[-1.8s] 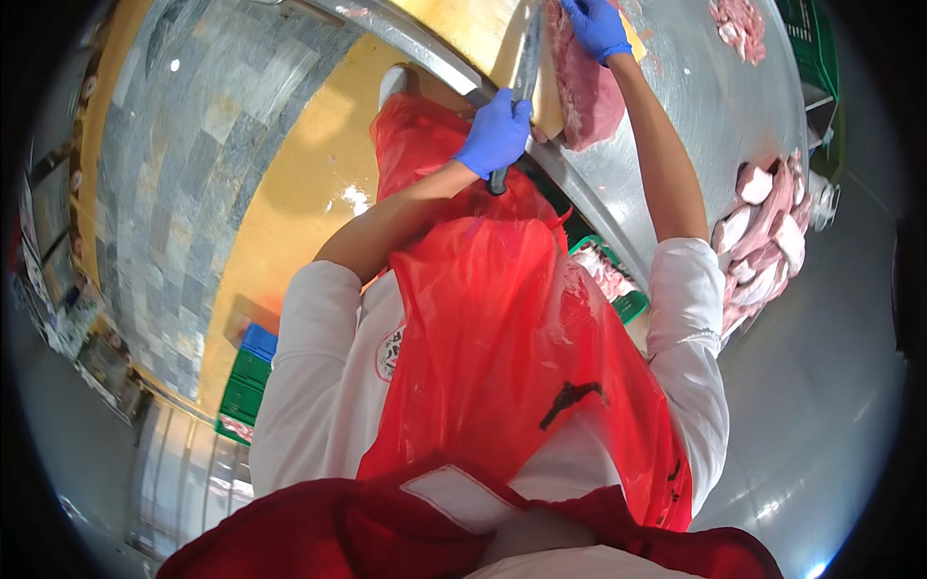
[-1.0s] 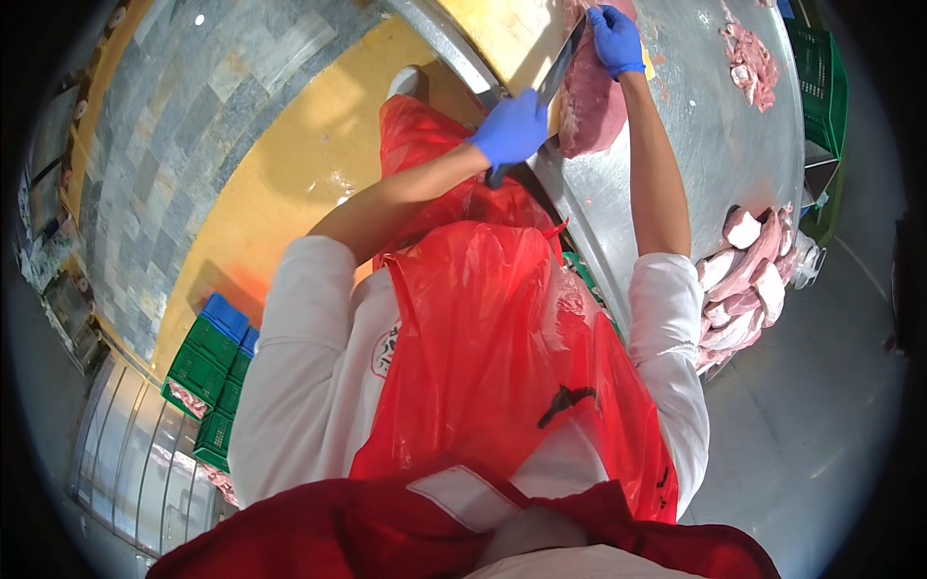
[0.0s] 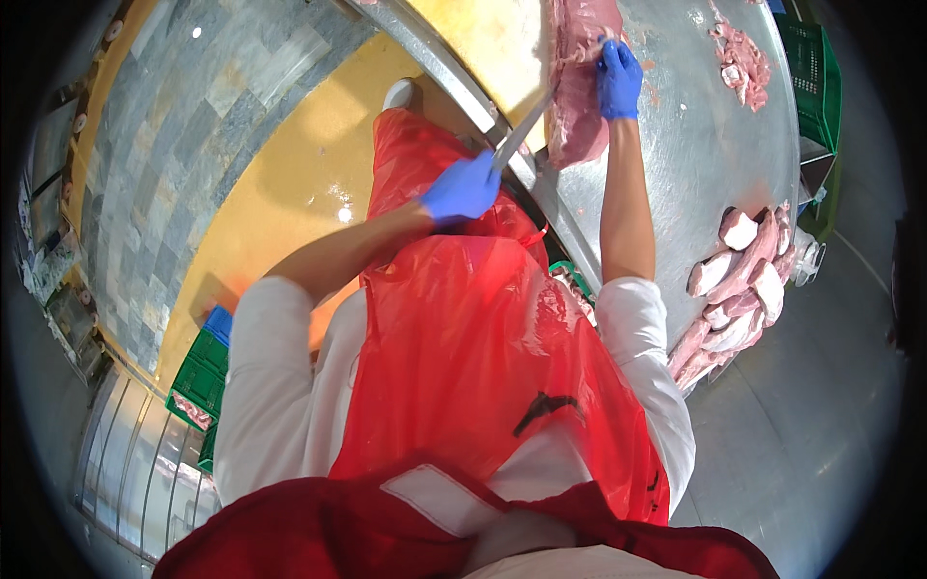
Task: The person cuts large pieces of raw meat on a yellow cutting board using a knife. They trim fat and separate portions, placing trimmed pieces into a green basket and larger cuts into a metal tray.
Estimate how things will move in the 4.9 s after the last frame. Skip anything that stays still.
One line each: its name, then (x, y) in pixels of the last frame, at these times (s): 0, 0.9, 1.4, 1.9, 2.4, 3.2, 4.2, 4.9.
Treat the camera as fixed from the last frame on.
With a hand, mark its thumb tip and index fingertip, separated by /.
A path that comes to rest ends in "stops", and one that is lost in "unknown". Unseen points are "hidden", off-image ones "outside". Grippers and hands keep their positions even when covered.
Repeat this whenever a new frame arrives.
large black-handled knife: (516, 138) outside (482, 28) outside outside (496, 21) outside outside
trimmed pink pork loin: (582, 72) (582, 72) (582, 72) (603, 16) (598, 27) (577, 34) stops
left hand: (497, 170)/(488, 167) outside (450, 41)/(444, 41) (552, 24)/outside (557, 24)/outside (464, 73)/(464, 43) outside outside
right hand: (607, 43)/(597, 41) (553, 231)/(563, 229) (580, 43)/(607, 47) (581, 32)/(607, 36) (578, 29)/(607, 32) (574, 31)/(602, 33) outside/(546, 5) (664, 107)/(653, 103)

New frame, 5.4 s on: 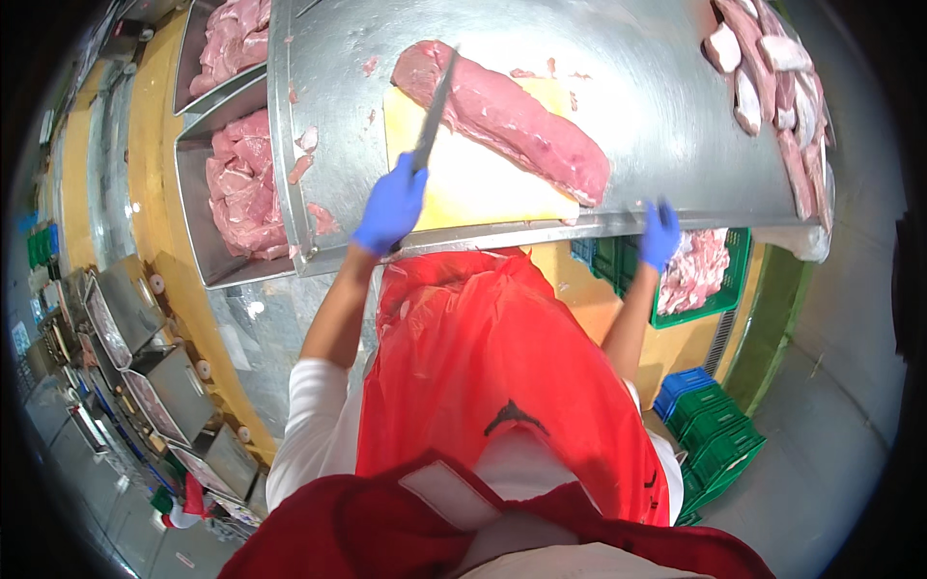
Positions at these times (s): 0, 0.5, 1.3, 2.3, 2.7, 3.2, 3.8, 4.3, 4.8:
large black-handled knife: (429, 130) (471, 163) (474, 204) (329, 274) (330, 284) (332, 305) (401, 116) (425, 167) (257, 259)
trimmed pink pork loin: (503, 117) (503, 117) (503, 117) (469, 78) (260, 224) hidden hidden hidden hidden
honing steel with cream handle: hidden hidden hidden outside outside outside (399, 102) (496, 130) (568, 125)
left hand: (423, 176)/(419, 168) (450, 194)/(447, 179) (456, 228)/(445, 226) (355, 302)/(360, 306) (351, 296)/(354, 299) (355, 316)/(360, 318) (408, 182)/(395, 154) (419, 232)/(408, 207) (335, 266)/(333, 255)
right hand: (648, 205)/(661, 201) (531, 165)/(557, 113) (630, 105)/(614, 99) (435, 91)/(435, 59) (239, 231)/(224, 184) outside (465, 148)/(463, 145) (586, 234)/(583, 224) (618, 258)/(613, 248)

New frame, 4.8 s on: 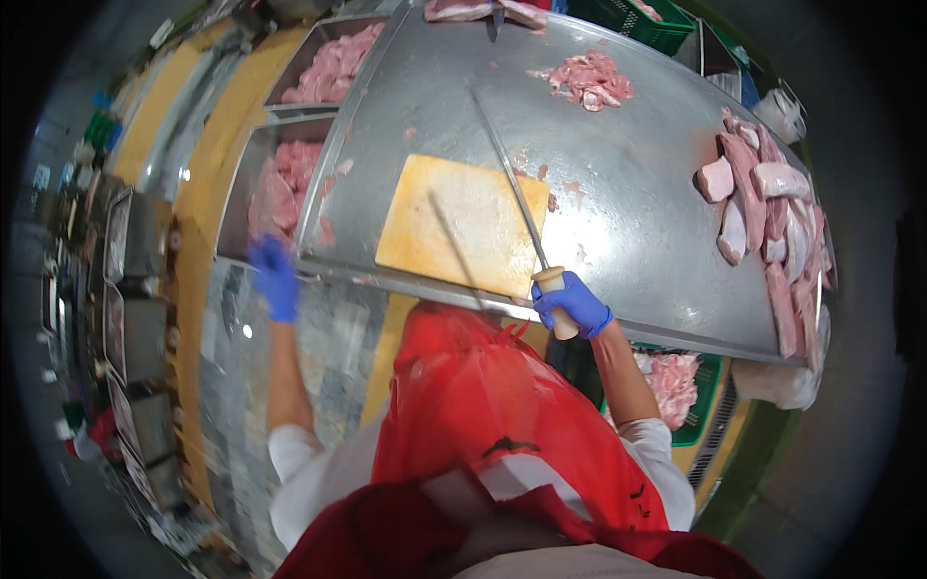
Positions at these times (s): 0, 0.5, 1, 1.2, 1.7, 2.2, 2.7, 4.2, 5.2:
large black-handled knife: (268, 217) (492, 274) (246, 175) (434, 220) (376, 201) (375, 254) hidden (358, 283) (323, 271)
honing steel with cream handle: (521, 203) (460, 230) (441, 198) (444, 199) (469, 217) (573, 183) (575, 154) stops
pork loin with white fat cap: (781, 181) (781, 181) (781, 181) (781, 181) (781, 181) (781, 181) (787, 176) (585, 251) (527, 244)
left hand: (316, 254)/(319, 248) (391, 276)/(400, 257) (328, 230)/(332, 222) (345, 227)/(350, 214) (360, 230)/(367, 217) (376, 272)/(371, 264) (372, 292)/(361, 289) (366, 298)/(361, 289) (330, 288)/(328, 278)
right hand: (533, 311)/(532, 304) (502, 322)/(505, 319) (466, 296)/(469, 295) (449, 280)/(452, 278) (485, 284)/(492, 288) (602, 224)/(608, 216) (760, 170)/(780, 206) (597, 291)/(578, 287) (589, 298)/(567, 259)

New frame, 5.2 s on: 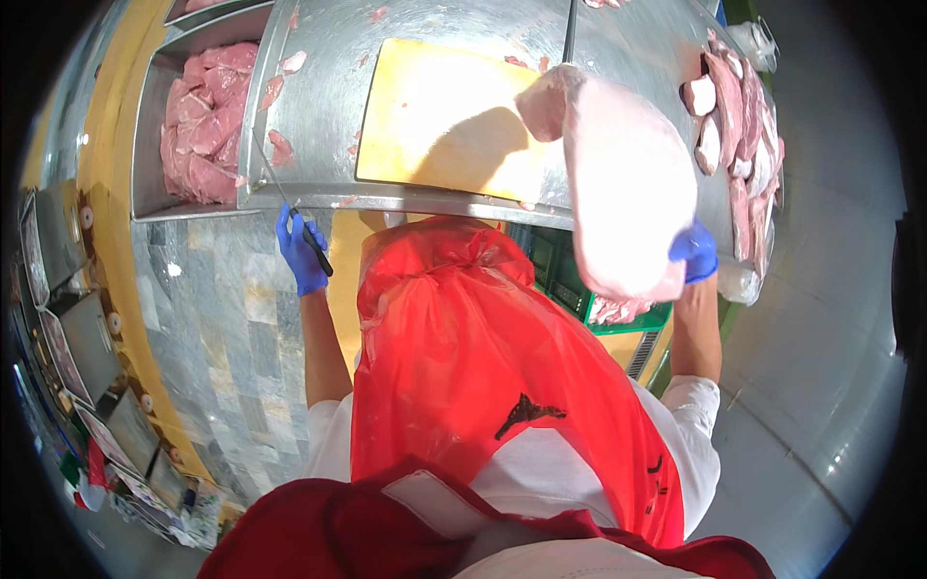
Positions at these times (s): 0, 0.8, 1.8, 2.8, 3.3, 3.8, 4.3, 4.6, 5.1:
large black-handled knife: (284, 198) (277, 232) (341, 100) (360, 89) (340, 113) (344, 104) (369, 94) (376, 89) (367, 92)
pork loin with white fat cap: (620, 181) (517, 134) (469, 129) stops
left hand: (298, 218)/(290, 205) (321, 262)/(292, 252) (329, 138)/(330, 120) (346, 129)/(341, 114) (324, 153)/(320, 140) (327, 130)/(323, 138) (345, 115)/(338, 114) (347, 108)/(341, 104) (339, 112)/(330, 109)
right hand: (673, 245)/(638, 192) (488, 143)/(489, 90) (350, 186)/(340, 141) (353, 207)/(354, 191) (447, 189)/(447, 177) (487, 207)/(486, 199) (481, 197)/(480, 188) (474, 183)/(472, 173) (419, 136)/(428, 93)

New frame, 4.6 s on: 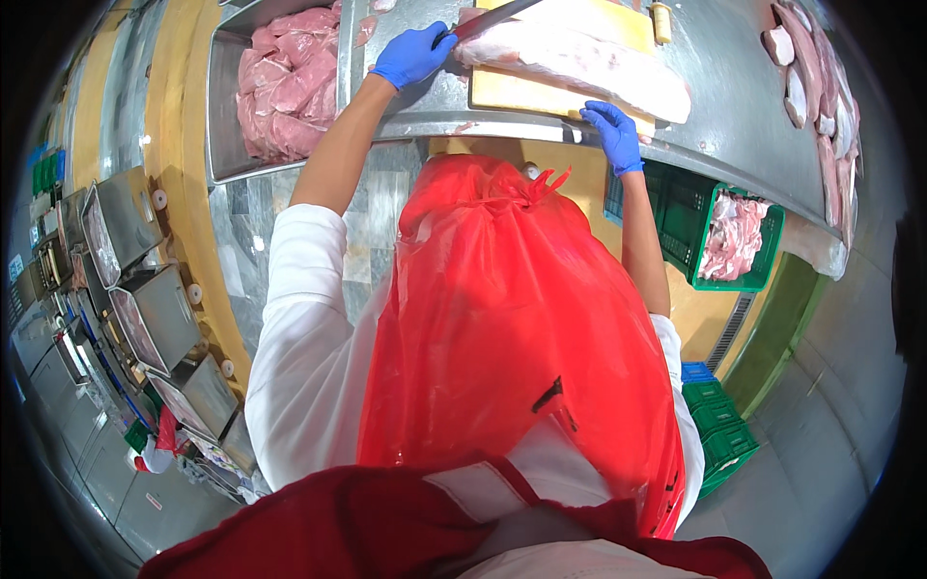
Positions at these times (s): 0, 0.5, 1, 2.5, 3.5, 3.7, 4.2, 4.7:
large black-handled knife: (481, 22) (471, 25) outside (472, 48) (477, 23) (455, 31) (407, 68) (476, 48)
pork loin with white fat cap: (574, 61) (578, 65) (562, 39) (586, 60) (584, 62) stops
left hand: (454, 39)/(444, 38) (444, 43)/(432, 43) (457, 16)/(448, 25) (486, 62)/(487, 70) (491, 30)/(493, 45) (458, 40)/(463, 56) (417, 82)/(424, 92) (473, 76)/(465, 81)
right hand: (589, 114)/(586, 106) (530, 66)/(536, 24) (527, 25)/(523, 13) (508, 41)/(512, 17) (508, 43)/(517, 13) (513, 55)/(520, 16) (484, 54)/(485, 35) (506, 46)/(516, 50)

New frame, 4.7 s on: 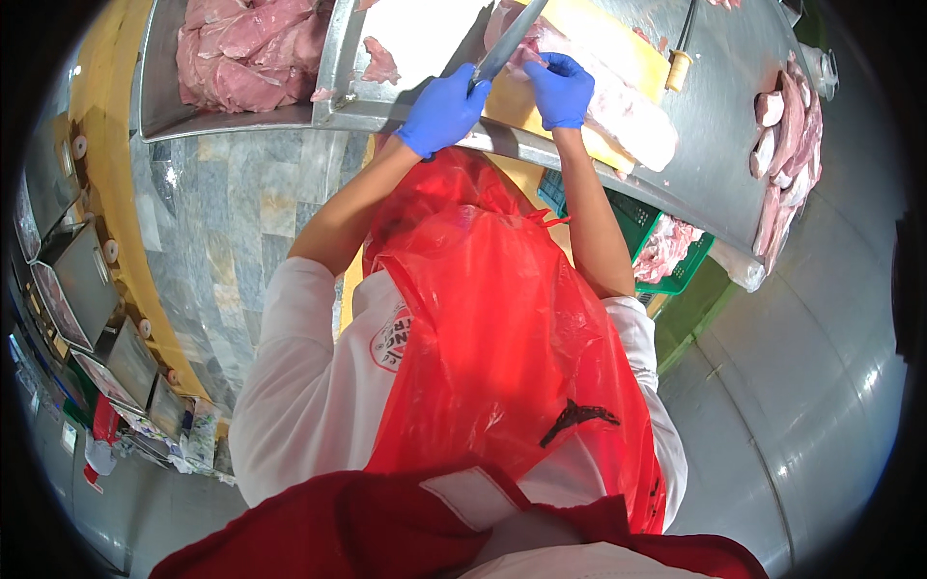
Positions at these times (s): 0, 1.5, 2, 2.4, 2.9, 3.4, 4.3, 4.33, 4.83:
large black-handled knife: (500, 52) (545, 108) (509, 103) (501, 95) (552, 97) (555, 90) (569, 142) (574, 143) (596, 165)
left hand: (487, 85)/(473, 83) (547, 126)/(531, 135) (513, 138)/(508, 151) (506, 140)/(501, 146) (552, 134)/(539, 134) (552, 134)/(542, 137) (580, 150)/(567, 147) (579, 157)/(567, 154) (593, 184)/(587, 177)
right hand: (530, 59)/(536, 61) (603, 74)/(596, 68) (578, 78)/(577, 67) (535, 59)/(529, 63) (635, 29)/(609, 45) (627, 35)/(618, 48) (723, 80)/(705, 91) (727, 79)/(707, 90) (769, 123)/(752, 134)

